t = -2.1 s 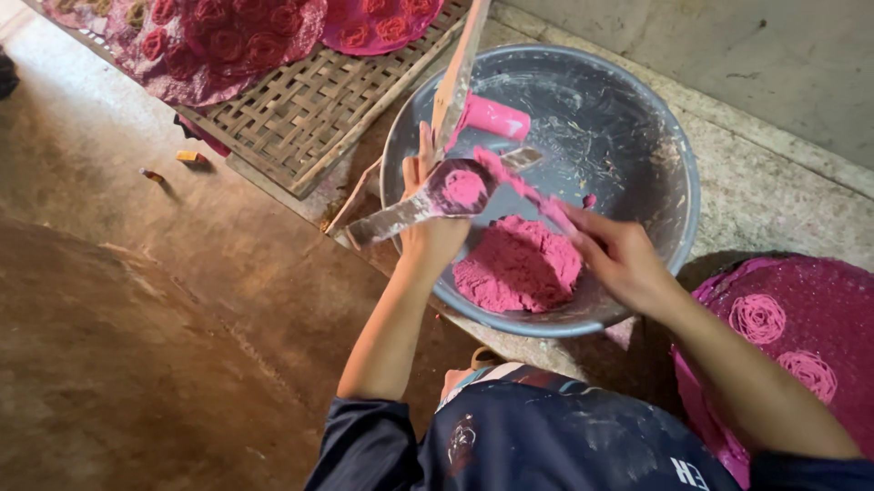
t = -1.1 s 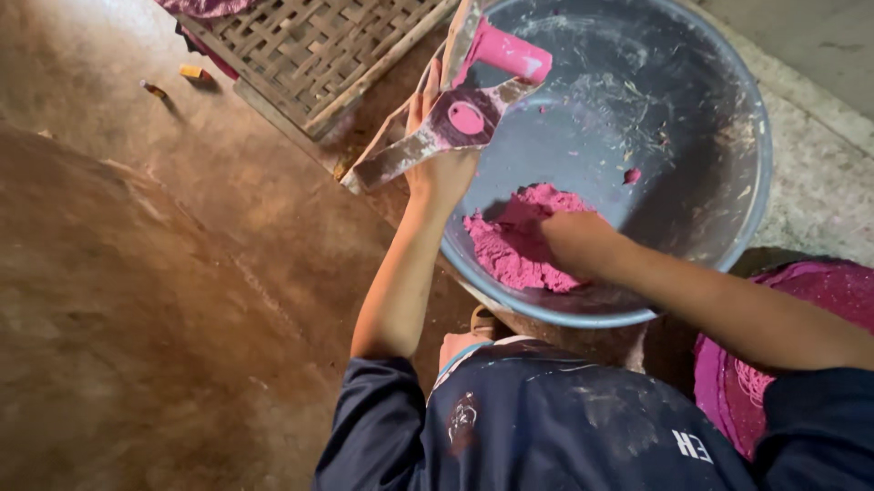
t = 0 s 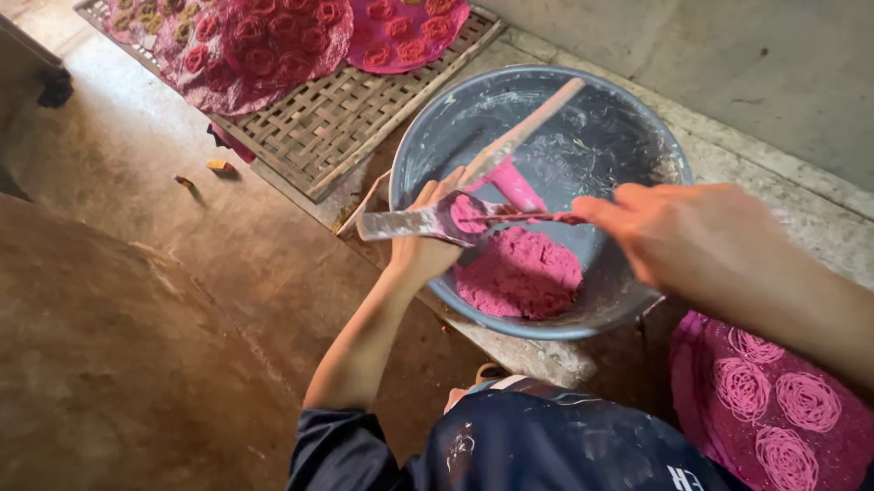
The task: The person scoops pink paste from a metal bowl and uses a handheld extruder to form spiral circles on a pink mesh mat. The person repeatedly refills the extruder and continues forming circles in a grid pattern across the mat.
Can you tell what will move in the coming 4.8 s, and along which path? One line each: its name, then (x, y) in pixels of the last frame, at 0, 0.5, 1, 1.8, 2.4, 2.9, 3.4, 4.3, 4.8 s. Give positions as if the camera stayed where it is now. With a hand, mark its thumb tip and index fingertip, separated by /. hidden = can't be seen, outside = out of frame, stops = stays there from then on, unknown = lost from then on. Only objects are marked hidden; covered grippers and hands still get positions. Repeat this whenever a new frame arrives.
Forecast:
wooden hand press extruder: (471, 202) (428, 167) (743, 331) outside outside (845, 380) outside outside outside
thin paste-covered spatula: (539, 217) (533, 245) (520, 241) (500, 234) stops
dark pink round mesh mat: (789, 409) (789, 409) (789, 409) (789, 409) (830, 370) (846, 337) (775, 337) (798, 348) (791, 355)
round tray lined with magenta mats: (778, 402) (778, 402) (778, 402) (778, 402) (778, 365) (816, 336) (761, 343) (772, 343) (769, 349)
left hand: (492, 220)/(469, 165) (449, 210)/(443, 187) (653, 355)/(677, 307) outside (647, 345)/(651, 313) (732, 266)/(816, 262) (658, 295)/(621, 268) (691, 388)/(691, 372) (696, 324)/(667, 286)
right hand: (632, 232)/(587, 207) (586, 260)/(556, 241) outside outside outside outside/(851, 474) outside outside outside

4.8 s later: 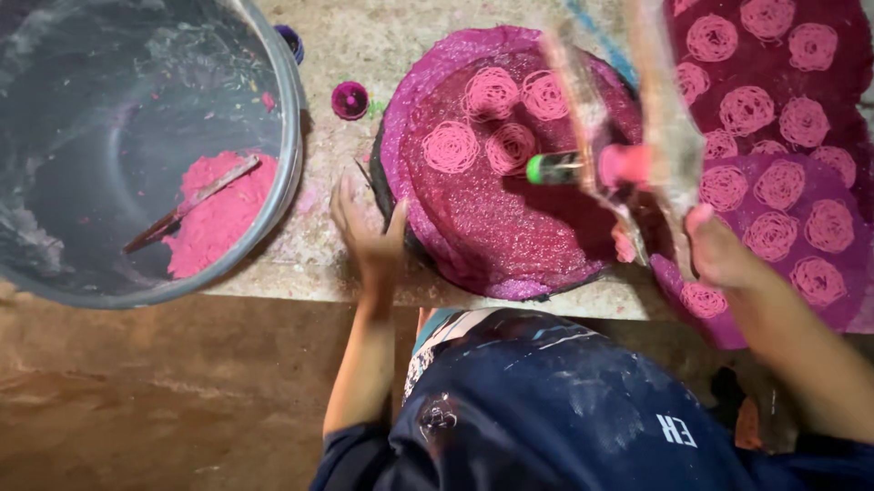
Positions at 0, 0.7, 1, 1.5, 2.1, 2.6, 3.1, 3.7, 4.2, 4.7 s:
wooden hand press extruder: (631, 161) (473, 156) (471, 131) (465, 137) (497, 129) (533, 160) (556, 161) (549, 141) (557, 136) (569, 127)
dark pink round mesh mat: (516, 166) (532, 153) stops
round tray lined with magenta mats: (505, 164) (518, 149) stops
left hand: (410, 200)/(376, 164) (338, 95)/(367, 106) (334, 76)/(363, 84) (327, 76)/(357, 86) (415, 114)/(449, 119) (409, 102)/(446, 82) (434, 88)/(463, 110) (426, 70)/(456, 90) (446, 74)/(480, 79) (486, 185)/(496, 148)
right hand: (709, 210)/(621, 203) (530, 170)/(553, 219) (526, 147)/(547, 179) (521, 147)/(543, 187) (543, 139)/(552, 174) (607, 171)/(610, 226) (608, 170)/(630, 219) (608, 153)/(619, 187) (617, 151)/(618, 176) (632, 149)/(623, 178)

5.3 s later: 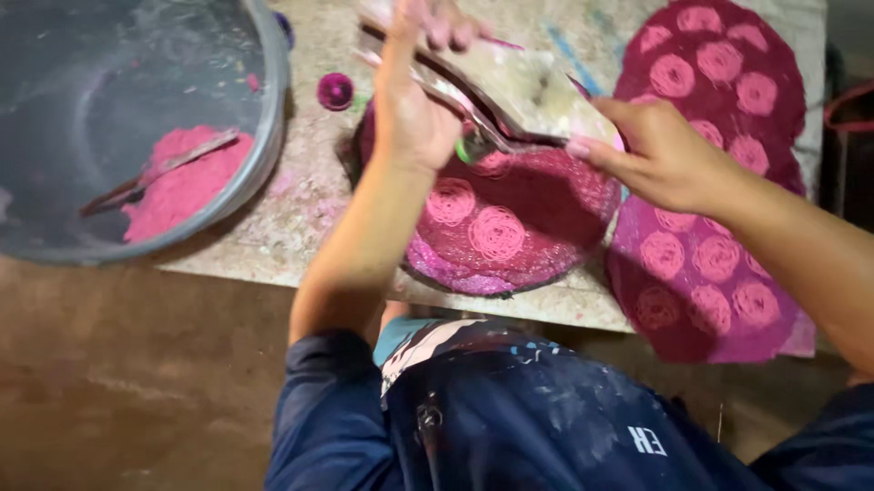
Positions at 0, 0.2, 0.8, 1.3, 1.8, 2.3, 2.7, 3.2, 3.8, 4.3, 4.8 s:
wooden hand press extruder: (512, 98) (420, 78) outside (37, 357) outside outside outside outside outside outside outside
thin paste-covered spatula: (160, 172) (160, 172) (160, 172) (160, 172) (160, 172) (156, 207) (153, 232) (149, 260) (198, 243) (248, 225) (156, 210)
left hand: (402, 16)/(425, 35) (423, 191)/(417, 133) (120, 474)/(123, 413) (65, 399)/(133, 346) outside outside outside outside outside outside outside
right hand: (572, 145)/(577, 136) (511, 159)/(505, 85) outside/(268, 454) (48, 251)/outside outside outside outside (97, 284)/(79, 255) (168, 351)/(163, 344) (81, 320)/(102, 292) outside

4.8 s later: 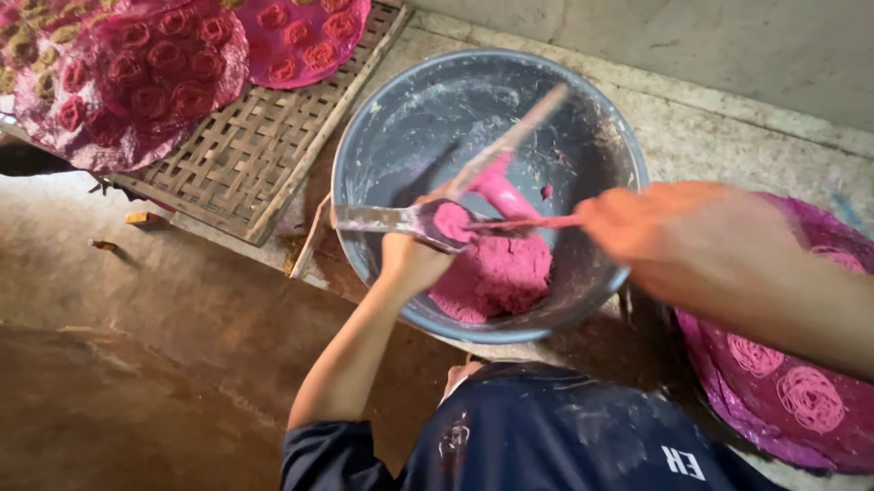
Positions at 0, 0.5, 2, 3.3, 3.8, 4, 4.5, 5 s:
wooden hand press extruder: (455, 207) (423, 174) outside (871, 314) (807, 283) (791, 286) (807, 281) (810, 271)
thin paste-covered spatula: (533, 224) (519, 192) (460, 237) stops
dark pink round mesh mat: (792, 348) (792, 348) (792, 348) (772, 305) (757, 281) stops
round tray lined with magenta mats: (785, 334) (785, 334) (785, 334) (761, 297) (747, 274) stops
left hand: (471, 234)/(462, 186) (447, 202)/(400, 137) outside (725, 215)/(736, 197) (708, 202)/(730, 203) (696, 207)/(716, 211) (707, 201)/(725, 207) (713, 194)/(732, 199)
right hand: (614, 235)/(585, 221) (574, 233)/(566, 197) outside outside/(871, 362) outside/(850, 374) (860, 321)/(846, 379) (870, 316)/outside (873, 310)/outside

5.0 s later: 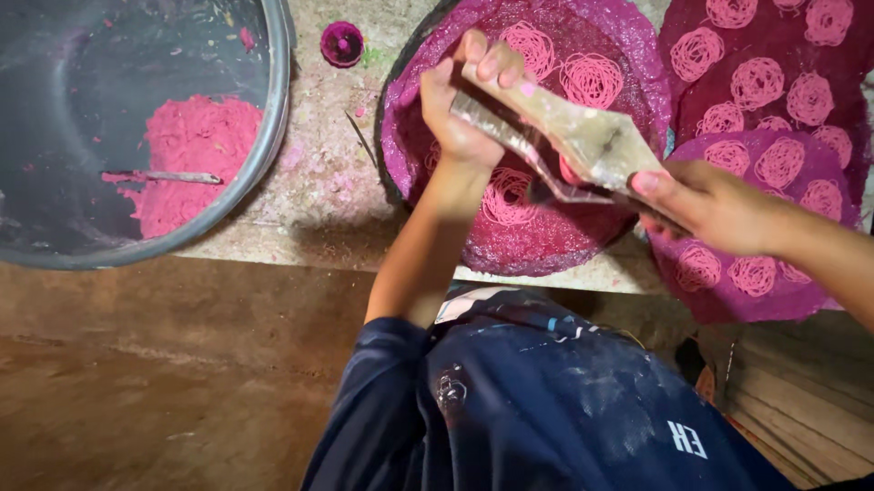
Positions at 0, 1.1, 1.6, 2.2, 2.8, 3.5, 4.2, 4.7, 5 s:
wooden hand press extruder: (574, 147) (693, 138) (646, 167) (644, 165) (664, 142) (690, 117) outside outside outside
dark pink round mesh mat: (535, 136) (535, 136) (535, 136) (535, 136) (535, 136) (535, 136) (535, 136) (535, 136) (540, 179)
left hand: (441, 60)/(468, 63) (502, 222)/(530, 192) (543, 48)/(577, 80) (537, 55)/(561, 84) (565, 39)/(588, 60) (534, 215)/(542, 177) (442, 244)/(429, 223) (454, 213)/(451, 191) (443, 165)/(435, 145)
right hand: (638, 177)/(645, 219) (767, 203)/(684, 204) (703, 194)/(690, 243) (706, 190)/(705, 241) (724, 175)/(727, 214) (746, 180)/(699, 197) outside (685, 63)/(698, 39) (659, 179)/(669, 164)

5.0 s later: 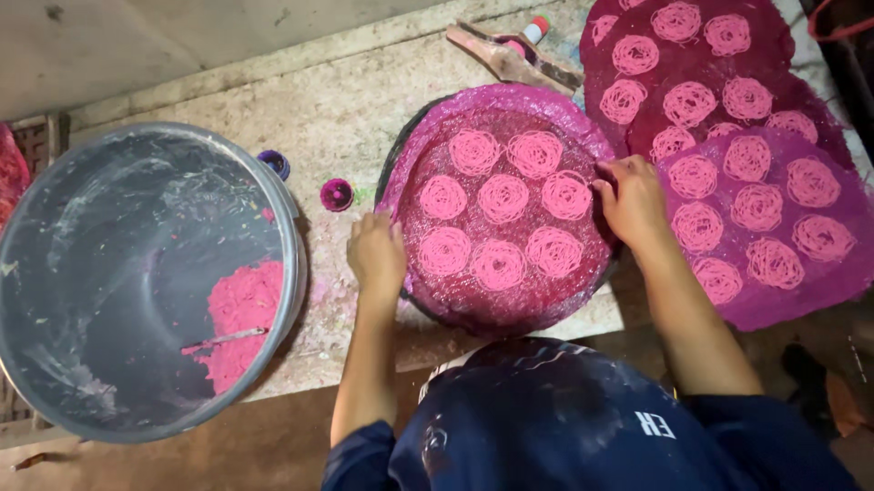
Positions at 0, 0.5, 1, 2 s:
dark pink round mesh mat: (503, 215) (498, 210) (634, 200) (778, 211)
left hand: (398, 226)/(389, 213) (403, 202)/(396, 196) (539, 134)/(537, 125) (652, 216)/(638, 200)
right hand: (597, 181)/(601, 165) (589, 164)/(602, 150) (775, 192)/(794, 176) outside

